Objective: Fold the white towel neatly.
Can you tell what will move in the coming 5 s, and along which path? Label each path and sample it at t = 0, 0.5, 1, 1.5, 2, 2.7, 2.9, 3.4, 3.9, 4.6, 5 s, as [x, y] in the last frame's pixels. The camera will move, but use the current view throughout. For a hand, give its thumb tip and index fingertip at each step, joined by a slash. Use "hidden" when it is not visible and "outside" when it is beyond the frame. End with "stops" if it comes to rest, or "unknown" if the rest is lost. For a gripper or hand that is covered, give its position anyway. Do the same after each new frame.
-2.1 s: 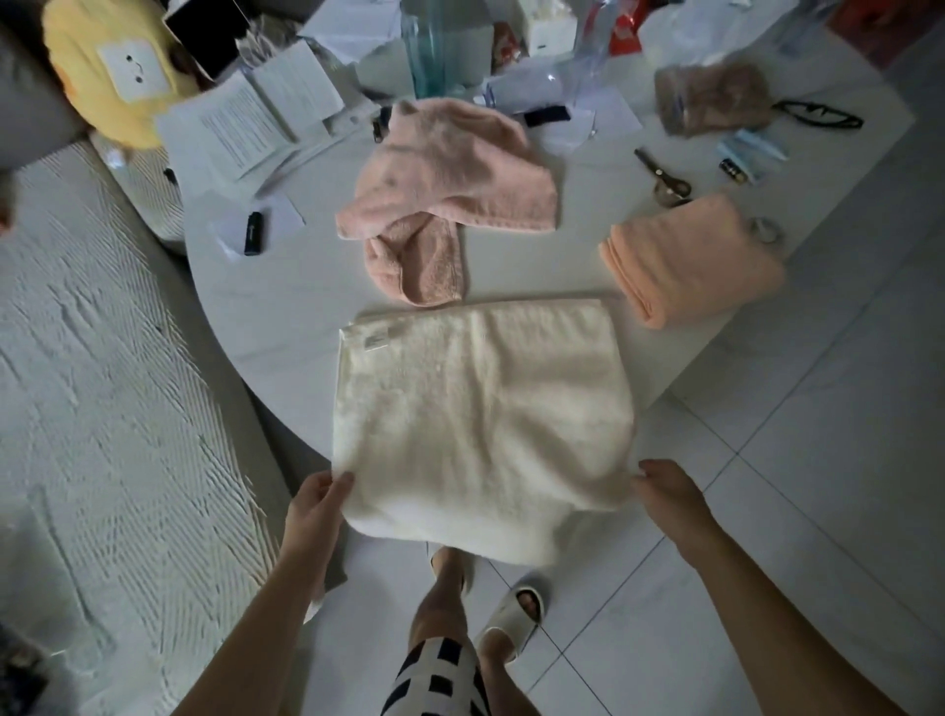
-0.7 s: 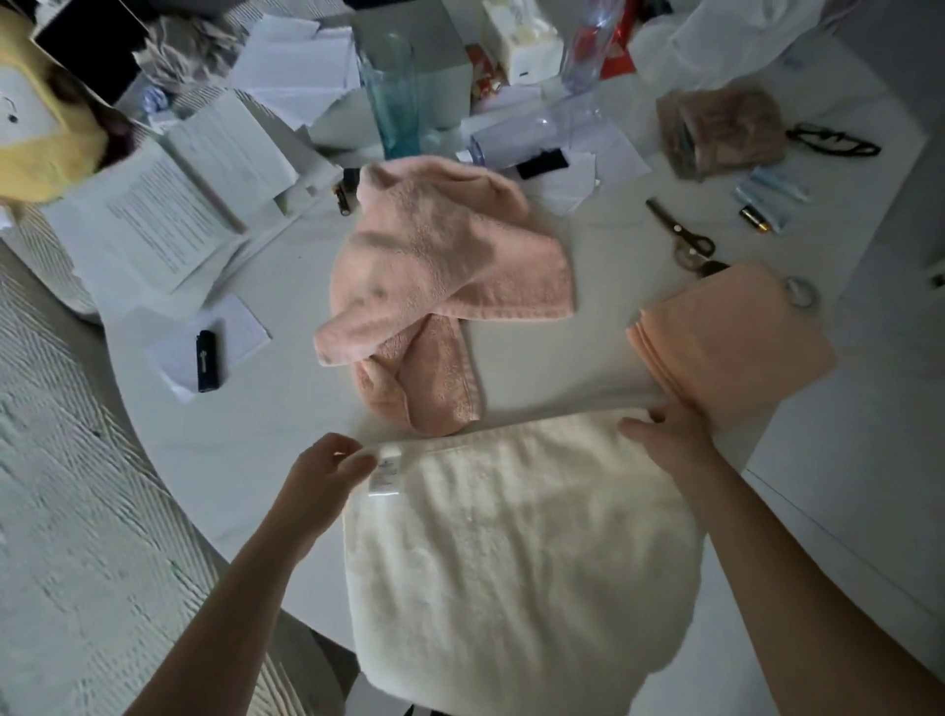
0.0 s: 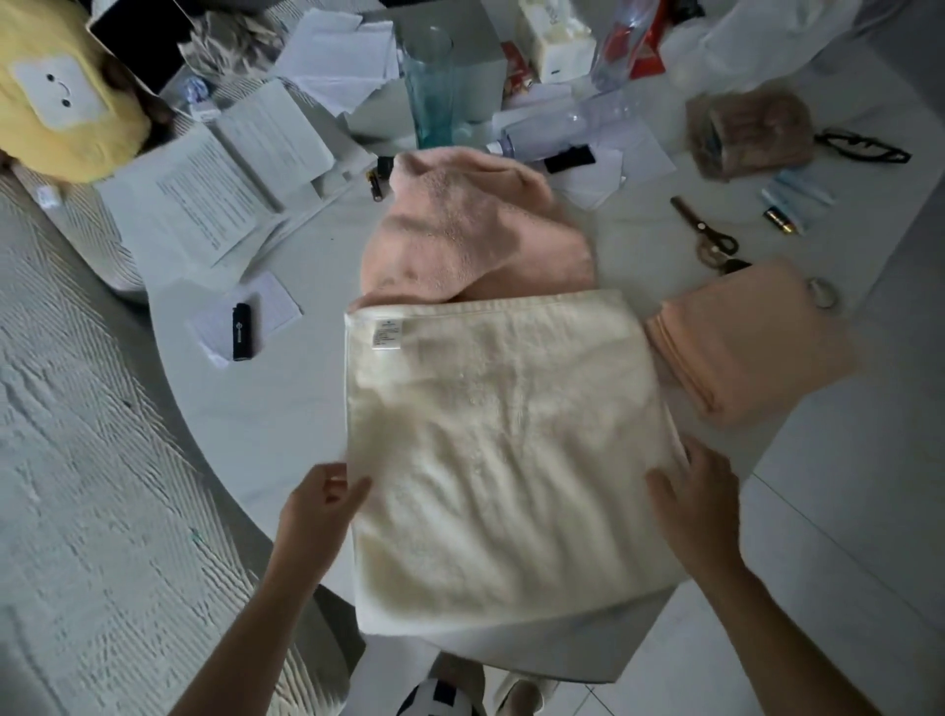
white towel: [509, 461] [527, 472] [554, 607] [529, 514] [505, 463] [511, 470] [513, 473] [505, 470] [505, 503] [525, 564] [543, 490]
left hand: [368, 480]/[357, 475] [373, 629]/[367, 626] outside [337, 489]/[337, 498] [337, 408]/[339, 424] [445, 470]/[430, 417] [447, 471]/[431, 416] [403, 467]/[382, 414] [390, 514]/[385, 507] [412, 618]/[436, 592] [539, 408]/[557, 385]
right hand: [655, 479]/[673, 451] [716, 583]/[732, 566] [787, 682]/[782, 696] [688, 442]/[694, 452] [636, 375]/[649, 341] [621, 454]/[639, 403] [585, 444]/[616, 388] [605, 451]/[619, 402] [396, 673]/[412, 581] [563, 654]/[571, 613] [604, 471]/[630, 443]

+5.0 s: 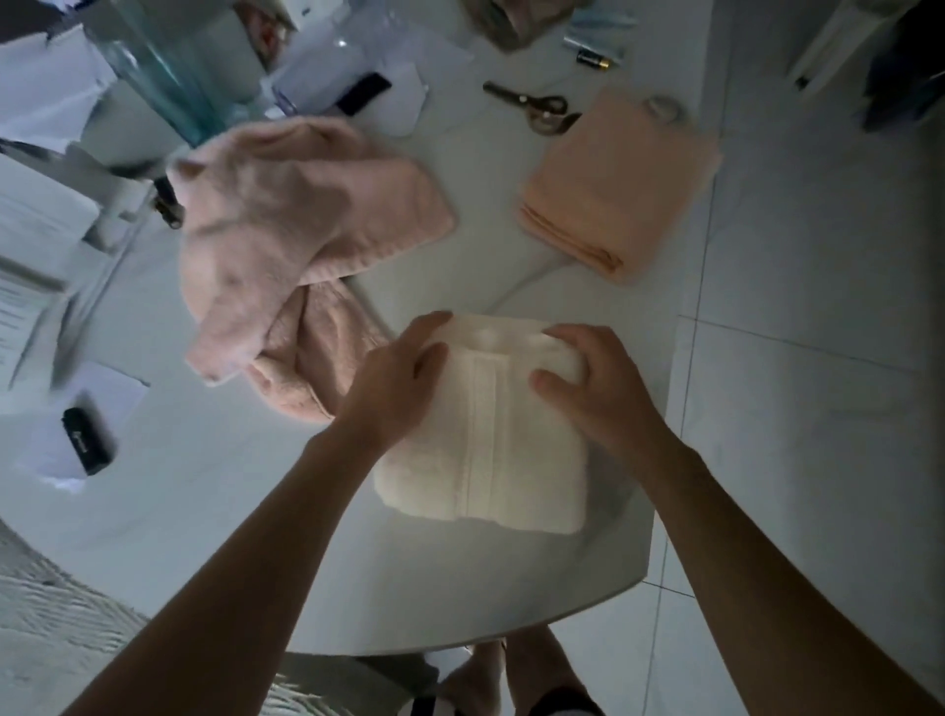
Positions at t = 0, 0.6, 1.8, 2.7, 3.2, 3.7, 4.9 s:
white towel: [484, 428] [494, 422] [498, 399] [496, 393] [496, 403] [493, 442] [644, 106]
left hand: [438, 348]/[447, 316] [467, 330]/[447, 335] [515, 296]/[499, 306] [481, 389]/[485, 344] [449, 381]/[433, 323] [421, 412]/[440, 434] [649, 134]/[605, 96]
right hand: [532, 376]/[544, 335] [544, 377]/[556, 359] [545, 299]/[536, 305] [469, 398]/[493, 339] [560, 375]/[588, 339] [576, 401]/[560, 420] [634, 111]/[619, 64]

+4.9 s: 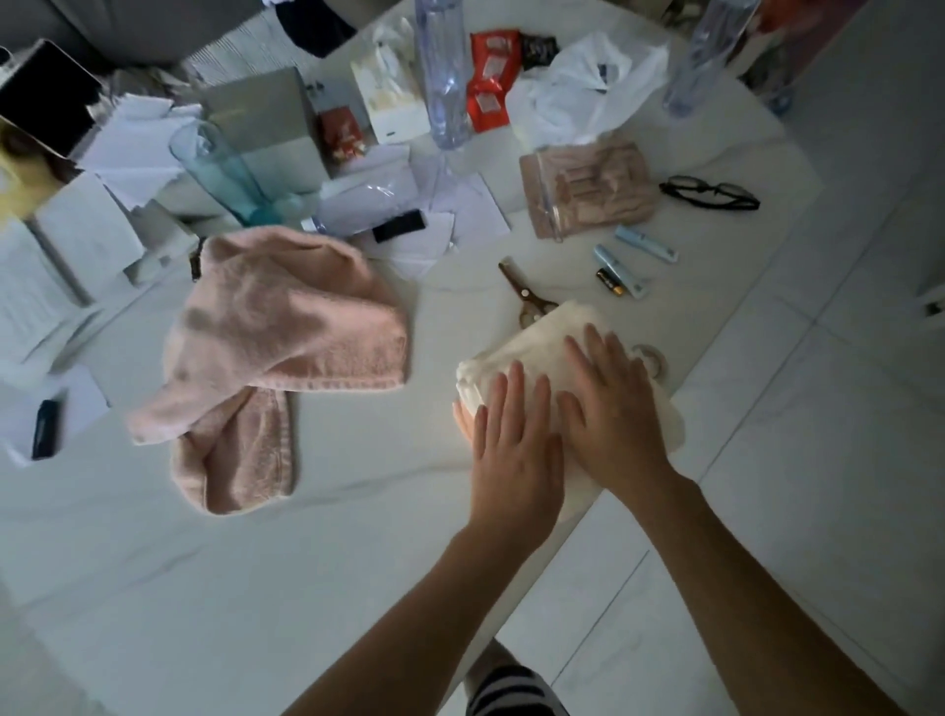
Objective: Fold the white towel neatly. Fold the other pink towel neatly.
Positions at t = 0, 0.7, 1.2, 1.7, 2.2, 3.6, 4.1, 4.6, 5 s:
fluffy pink towel: [269, 347] [269, 347] [294, 431] [294, 495] [259, 523] [288, 512] [260, 514] [273, 535] [137, 369]
left hand: [549, 434]/[534, 377] [266, 361]/[222, 298] [224, 483]/[237, 465] [220, 500]/[247, 468] [190, 504]/[209, 490] [159, 492]/[182, 505] [123, 558]/[196, 540] [95, 533]/[136, 524] outside
right hand: [566, 392]/[577, 341] [411, 457]/[397, 424] [302, 464]/[313, 466] [324, 479]/[340, 468] [284, 513]/[273, 531] [350, 558]/[379, 572] [338, 567]/[344, 556] [341, 552]/[359, 548] [108, 307]/[160, 284]

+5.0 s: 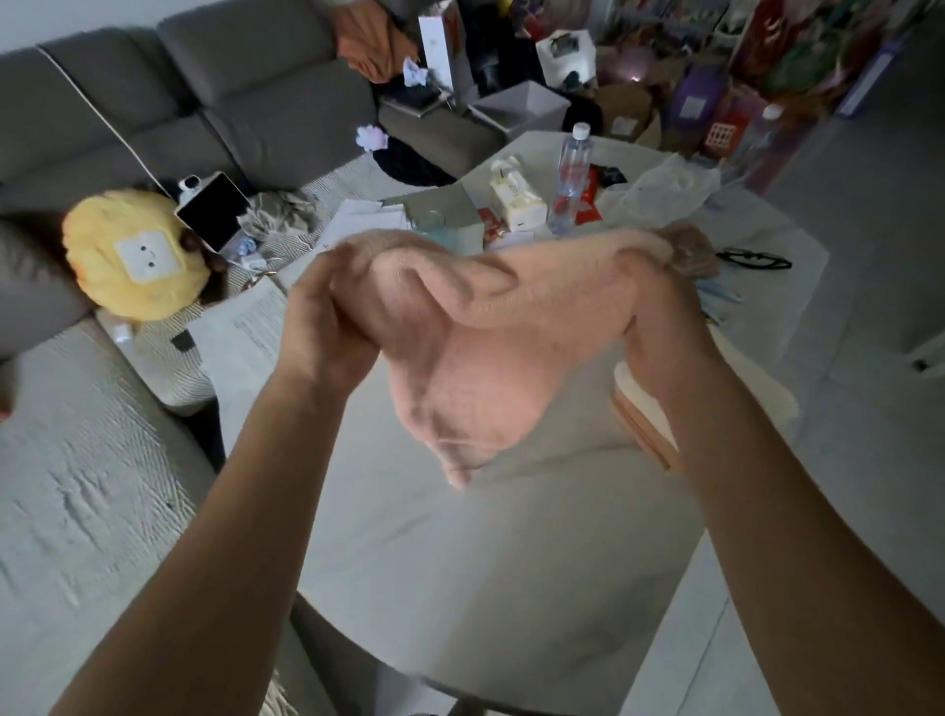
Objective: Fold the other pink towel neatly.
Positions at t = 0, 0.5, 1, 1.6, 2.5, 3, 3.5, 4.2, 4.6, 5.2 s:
fluffy pink towel: [480, 332] [498, 537] [498, 543] [481, 523] [487, 503] [484, 504] [480, 491] [468, 475] [473, 490] [480, 501]
left hand: [354, 258]/[407, 263] [386, 635]/[377, 621] [399, 509]/[389, 506] [351, 492]/[354, 503] [401, 428]/[399, 428] [376, 437]/[374, 443] [347, 404]/[353, 404] [335, 400]/[338, 413] [356, 446]/[337, 447] [389, 549]/[352, 551]
right hand: [613, 248]/[602, 249] [599, 586]/[597, 594] [610, 528]/[608, 530] [579, 498]/[576, 513] [576, 381]/[575, 382] [564, 432]/[567, 439] [561, 373]/[557, 376] [558, 366]/[562, 378] [558, 410]/[557, 394] [587, 522]/[600, 509]

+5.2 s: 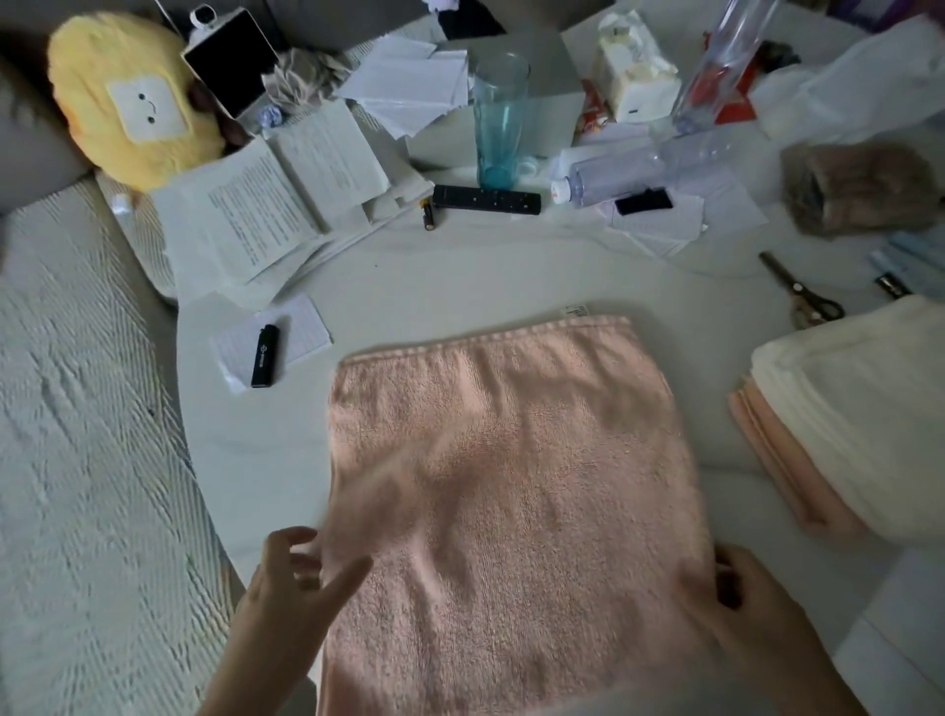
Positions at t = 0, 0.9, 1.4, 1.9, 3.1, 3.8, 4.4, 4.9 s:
fluffy pink towel: [514, 517] [494, 520] [493, 564] [504, 582] [527, 572] [530, 582] [513, 536] [512, 523]
left hand: [368, 572]/[319, 555] outside [350, 711]/[332, 715] outside outside outside [370, 389]/[356, 389] [383, 395]/[367, 402]
right hand: [670, 578]/[694, 563] [754, 685]/[738, 662] [679, 697]/[647, 658] outside outside [736, 694]/outside [657, 387]/[665, 401] [640, 371]/[633, 373]

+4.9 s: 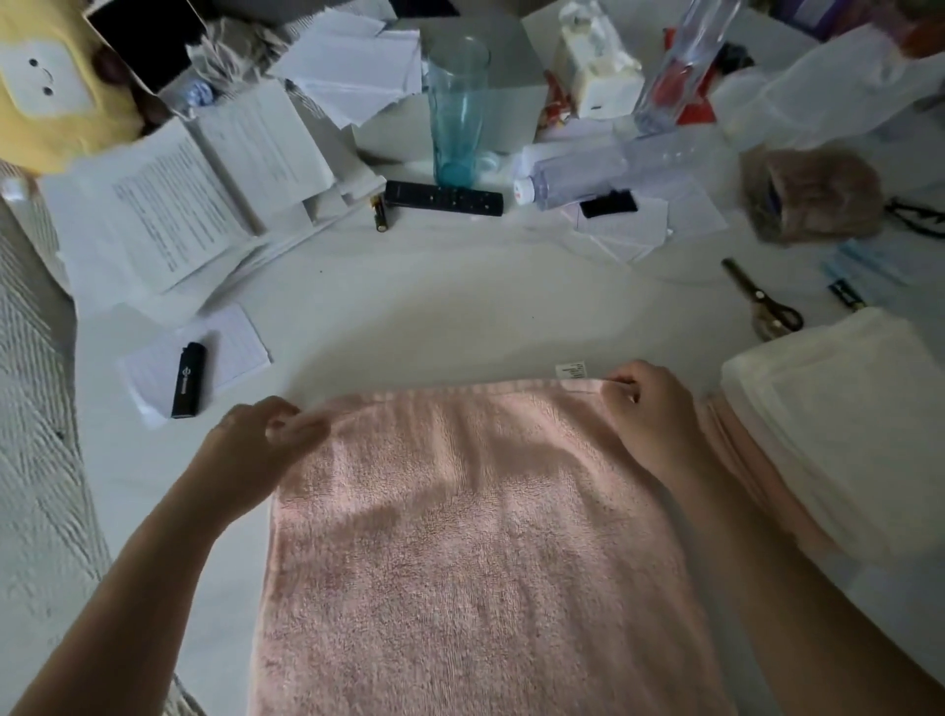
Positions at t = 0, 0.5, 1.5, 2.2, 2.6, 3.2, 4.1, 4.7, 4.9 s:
fluffy pink towel: [480, 561] [482, 572] [502, 615] hidden hidden [544, 509] outside [477, 625] [472, 616]
left hand: [332, 425]/[313, 432] [293, 412]/[310, 397] [323, 473]/[314, 465] unknown

